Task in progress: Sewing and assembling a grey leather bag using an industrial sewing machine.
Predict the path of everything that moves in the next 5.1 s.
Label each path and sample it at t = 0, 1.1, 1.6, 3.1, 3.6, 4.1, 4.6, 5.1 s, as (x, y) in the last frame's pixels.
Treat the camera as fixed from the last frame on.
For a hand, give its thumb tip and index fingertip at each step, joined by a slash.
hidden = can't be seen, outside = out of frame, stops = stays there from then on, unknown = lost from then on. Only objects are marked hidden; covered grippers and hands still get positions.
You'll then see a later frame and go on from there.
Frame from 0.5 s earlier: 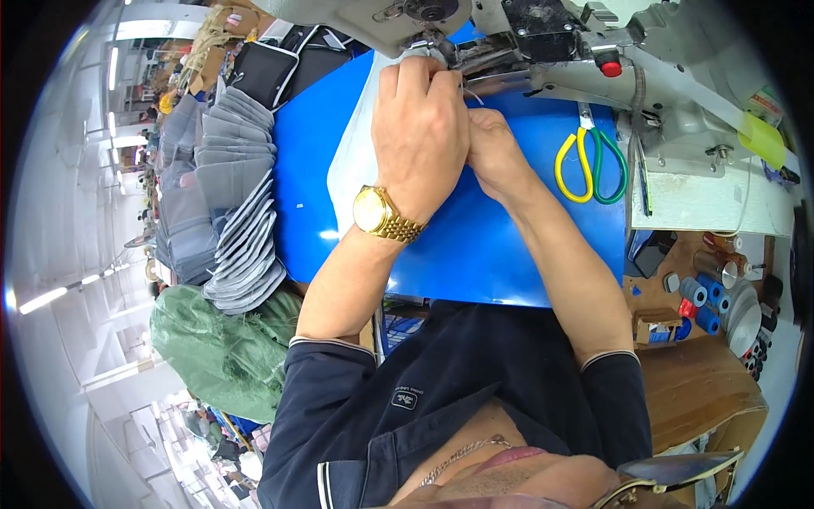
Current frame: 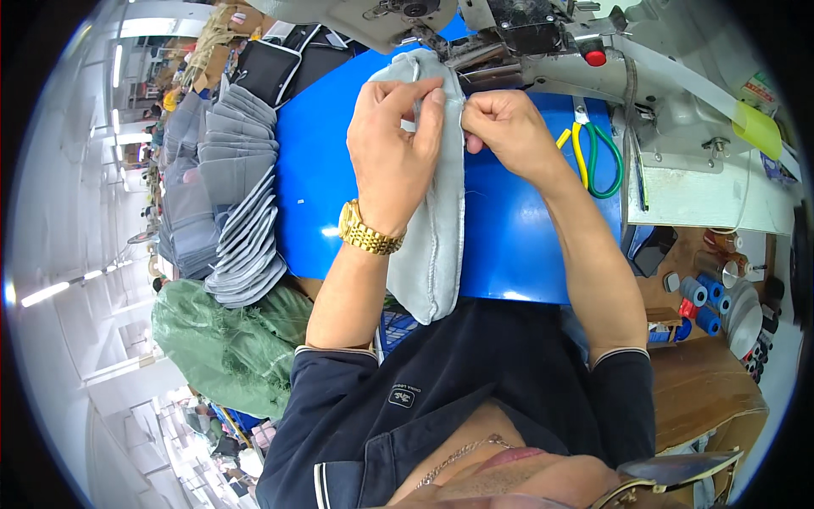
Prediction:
light grey leather bag with bound edges: (426, 191) (442, 199) (451, 196) (450, 168) (430, 134) (387, 109) (379, 108) (387, 96)
left hand: (435, 98)/(436, 83) (437, 72)/(424, 82) (431, 62)/(420, 75) (452, 124)/(430, 95) (429, 60)/(418, 46) (471, 115)/(449, 73) (462, 118)/(444, 74) (476, 103)/(434, 46)
right hand: (461, 115)/(466, 138) (460, 104)/(467, 119) (469, 108)/(485, 123) (479, 118)/(469, 102) (478, 99)/(474, 84) unknown

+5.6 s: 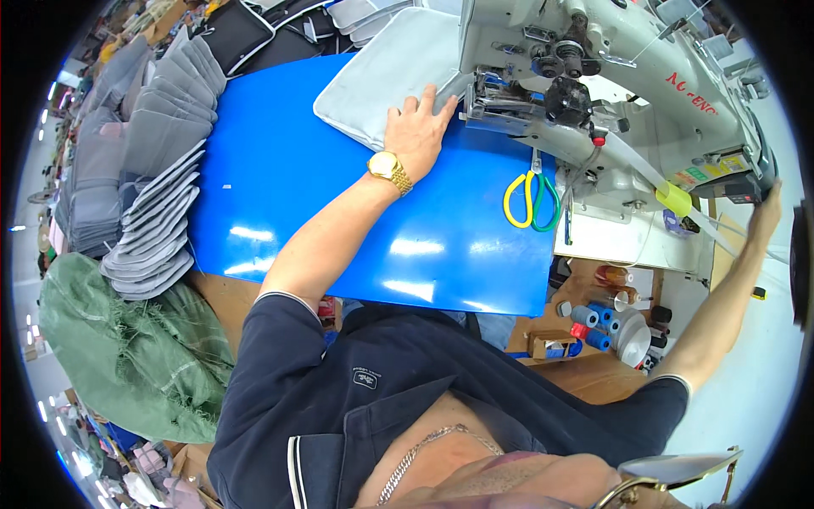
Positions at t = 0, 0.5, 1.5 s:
light grey leather bag with bound edges: (394, 79) (294, 104) (266, 147)
left hand: (432, 125)/(453, 100) (271, 168)/(270, 144) (201, 219)/(202, 197)
right hand: (770, 175)/(766, 172) (638, 244)/(637, 233) (520, 248)/(522, 240)

